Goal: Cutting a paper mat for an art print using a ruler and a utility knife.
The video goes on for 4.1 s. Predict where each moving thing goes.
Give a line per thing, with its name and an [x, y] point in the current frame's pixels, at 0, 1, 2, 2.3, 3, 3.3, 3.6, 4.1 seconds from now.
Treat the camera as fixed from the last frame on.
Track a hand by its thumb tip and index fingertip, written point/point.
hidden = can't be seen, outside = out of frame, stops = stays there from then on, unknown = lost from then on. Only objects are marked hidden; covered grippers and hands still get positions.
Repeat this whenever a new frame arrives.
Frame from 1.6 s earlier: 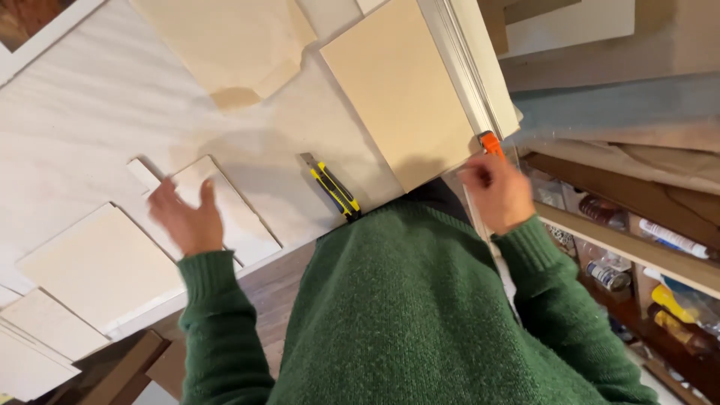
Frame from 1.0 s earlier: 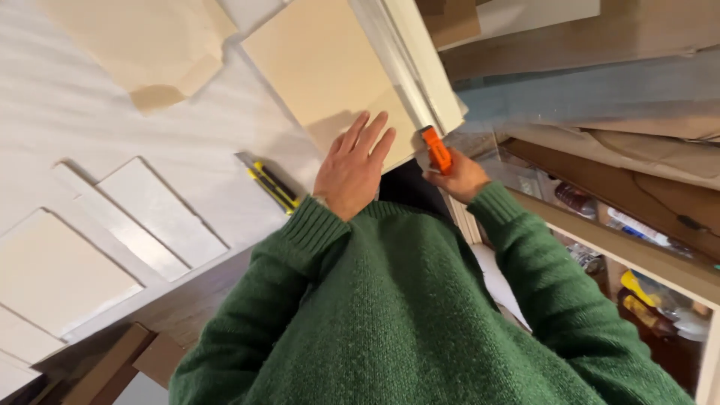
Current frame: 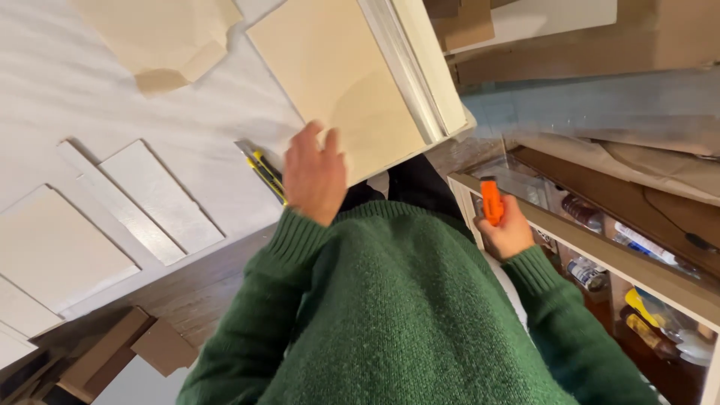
orange spring clamp: [492, 200] [225, 171] [225, 171] [225, 171] [225, 171] [225, 171] [225, 216] [183, 170]
long metal ruler: [403, 70] [405, 43] [419, 30] [423, 32] [425, 58] [330, 67] [226, 90] [145, 67]
cream paper sheet: [335, 84] [335, 84] [345, 82] [333, 78] [288, 91] [232, 98] stops
left hand: [342, 159]/[333, 133] [304, 165]/[290, 141] [321, 149]/[313, 137] [320, 144]/[306, 120] [235, 69]/[245, 40] [232, 151]/[203, 117] [216, 189]/[190, 162] [223, 123]/[197, 92]
right hand: [474, 221]/[489, 202] [396, 102]/[414, 81] [456, 78]/[461, 72] [461, 80]/[462, 76] [460, 122]/[462, 123] [378, 133]/[382, 118] [275, 146]/[278, 127] [318, 127]/[322, 114]

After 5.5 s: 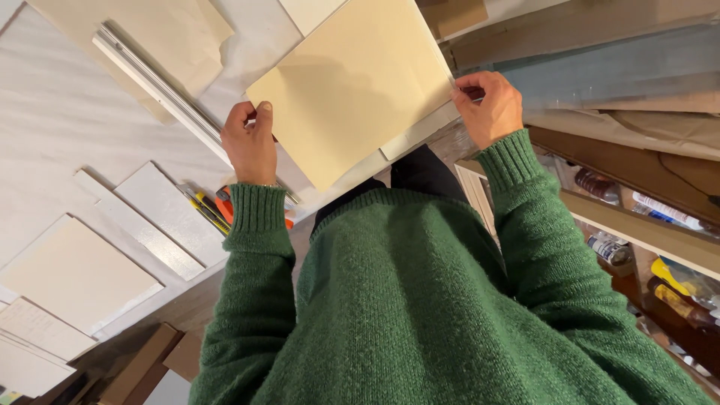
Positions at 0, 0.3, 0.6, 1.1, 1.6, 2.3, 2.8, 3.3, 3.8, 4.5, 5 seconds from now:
cream paper sheet: [351, 90] [350, 88] [346, 77] [336, 87] [318, 89] [339, 78] [335, 84] [471, 42] [503, 47] [500, 51] [496, 52]
dark art print with white border: hidden hidden [300, 151] [300, 151] [300, 151] [320, 140] [320, 139] [335, 115] [341, 117] [337, 117] [335, 119]
left hand: [266, 103]/[268, 113] [276, 104]/[282, 102] [276, 112]/[287, 104] [272, 145]/[283, 132] [247, 127]/[238, 103] [248, 114]/[253, 114] [247, 113]/[253, 118] [243, 113]/[252, 117] [243, 110]/[251, 114] stops
right hand: [457, 93]/[463, 84] [458, 95]/[464, 83] [424, 137]/[419, 96] [367, 172]/[357, 136] [353, 120]/[360, 116] [378, 101]/[381, 103] [399, 89]/[399, 91] [563, 8]/[554, 21] [603, 37]/[598, 33] [586, 54]/[578, 52] [579, 56]/[572, 53]

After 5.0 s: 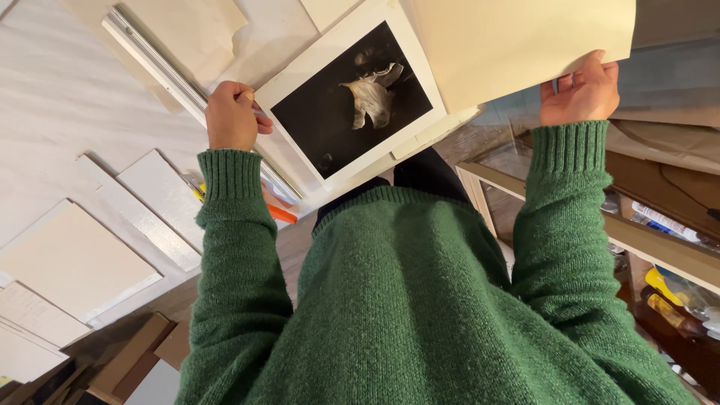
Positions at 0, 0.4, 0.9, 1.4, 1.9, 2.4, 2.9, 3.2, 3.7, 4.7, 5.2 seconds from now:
cream paper sheet: [518, 43] [524, 39] [528, 38] [530, 45] [525, 42] [522, 47] [515, 45] [498, 48] [514, 52] [509, 76] [513, 77]
dark art print with white border: [352, 99] [351, 96] [350, 96] [350, 98] [348, 99] [348, 104] [349, 109] [348, 106] [345, 111] [350, 117] [345, 120]
right hand: [602, 53]/[594, 49] [614, 47]/[606, 45] [628, 59]/[622, 42] [624, 67]/[613, 53] [621, 58]/[605, 55] [612, 55]/[595, 56] [597, 68]/[578, 59] [652, 28]/[612, 35] outside [586, 36]/[575, 53] [589, 51]/[583, 69]

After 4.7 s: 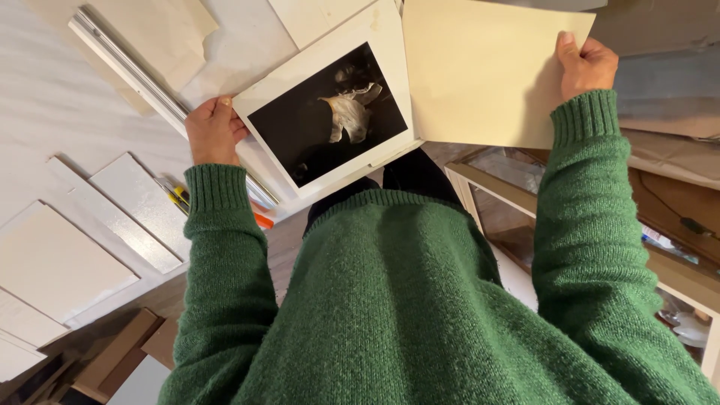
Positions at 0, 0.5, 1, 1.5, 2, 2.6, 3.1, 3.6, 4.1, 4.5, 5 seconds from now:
cream paper sheet: [493, 73] [498, 74] [602, 113] [585, 135] [580, 81] [361, 96] [332, 90] [346, 79] [330, 79] stops
dark art print with white border: [328, 114] [324, 117] [329, 90] [330, 87] [330, 84] [412, 44] [412, 44] [412, 44] [412, 44] [416, 54] [415, 63]
left hand: [226, 97]/[239, 95] [223, 100]/[236, 99] [223, 98]/[238, 96] [220, 85]/[232, 84] [226, 81]/[233, 74] [270, 94]/[272, 79] [249, 70]/[240, 66] [262, 23]/[261, 6] [251, 122]/[238, 109] [291, 157]/[279, 145] [292, 157]/[281, 142]
right hand: [567, 33]/[557, 51] [572, 49]/[566, 67] [675, 138]/[668, 146] [634, 161]/[636, 153] [696, 109]/[671, 119] [445, 122]/[444, 109] [419, 127]/[415, 122] [423, 122]/[420, 137] [480, 85]/[486, 72] [468, 85]/[464, 74] [468, 99]/[468, 84]

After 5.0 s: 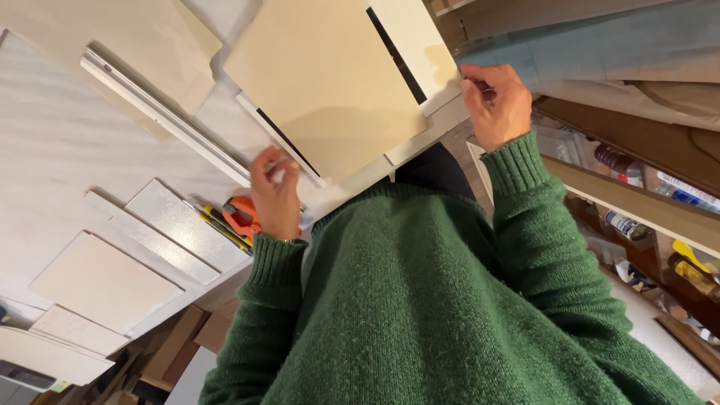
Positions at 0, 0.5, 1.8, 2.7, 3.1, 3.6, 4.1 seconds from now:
cream paper sheet: [324, 79] [330, 82] [342, 192] [343, 108] [324, 114] [345, 90] [348, 84]
dark art print with white border: [399, 58] [285, 134] [311, 117] [454, 44] stops
left hand: [293, 165]/[281, 150] [226, 52]/[187, 33] [271, 187]/[272, 184] [255, 55]/[246, 47] [269, 50]/[261, 40] [312, 22]/[301, 12] outside
right hand: [468, 85]/[468, 68] [484, 79]/[491, 62] [399, 76]/[409, 31] [412, 170]/[429, 130] [415, 162]/[442, 120] [437, 121]/[446, 119] [449, 115]/[452, 133]

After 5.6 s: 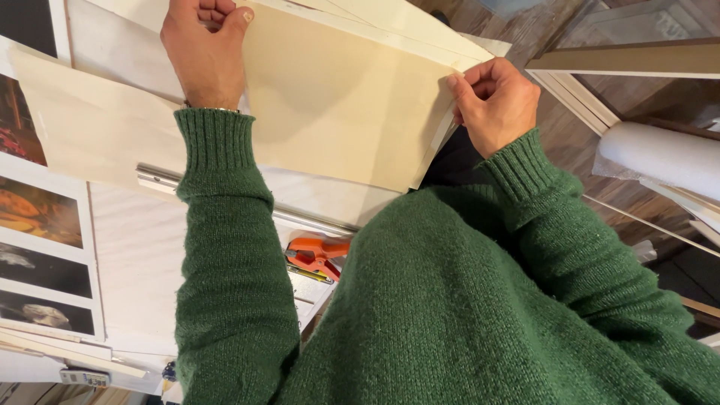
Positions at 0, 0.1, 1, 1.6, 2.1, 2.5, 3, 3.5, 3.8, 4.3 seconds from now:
cream paper sheet: [343, 101] [343, 100] [345, 94] [333, 95] [326, 90] [325, 93] [326, 93] [326, 92] [326, 94] [315, 95]
left hand: [248, 10]/[227, 10] [247, 11]/[227, 9] [291, 183]/[290, 180] [294, 173]/[290, 166] [291, 147]/[275, 142] [292, 146]/[289, 141] [292, 147]/[292, 142] [292, 146]/[292, 143] [290, 147]/[291, 143] [267, 152]/[267, 147]
right hand: [453, 78]/[466, 87] [454, 77]/[467, 86] [455, 71]/[477, 81] [469, 78]/[466, 72] [451, 101]/[450, 81] [451, 112]/[443, 81] [457, 95]/[441, 75] [457, 97]/[439, 78] [455, 99]/[439, 81] [427, 103]/[413, 88]

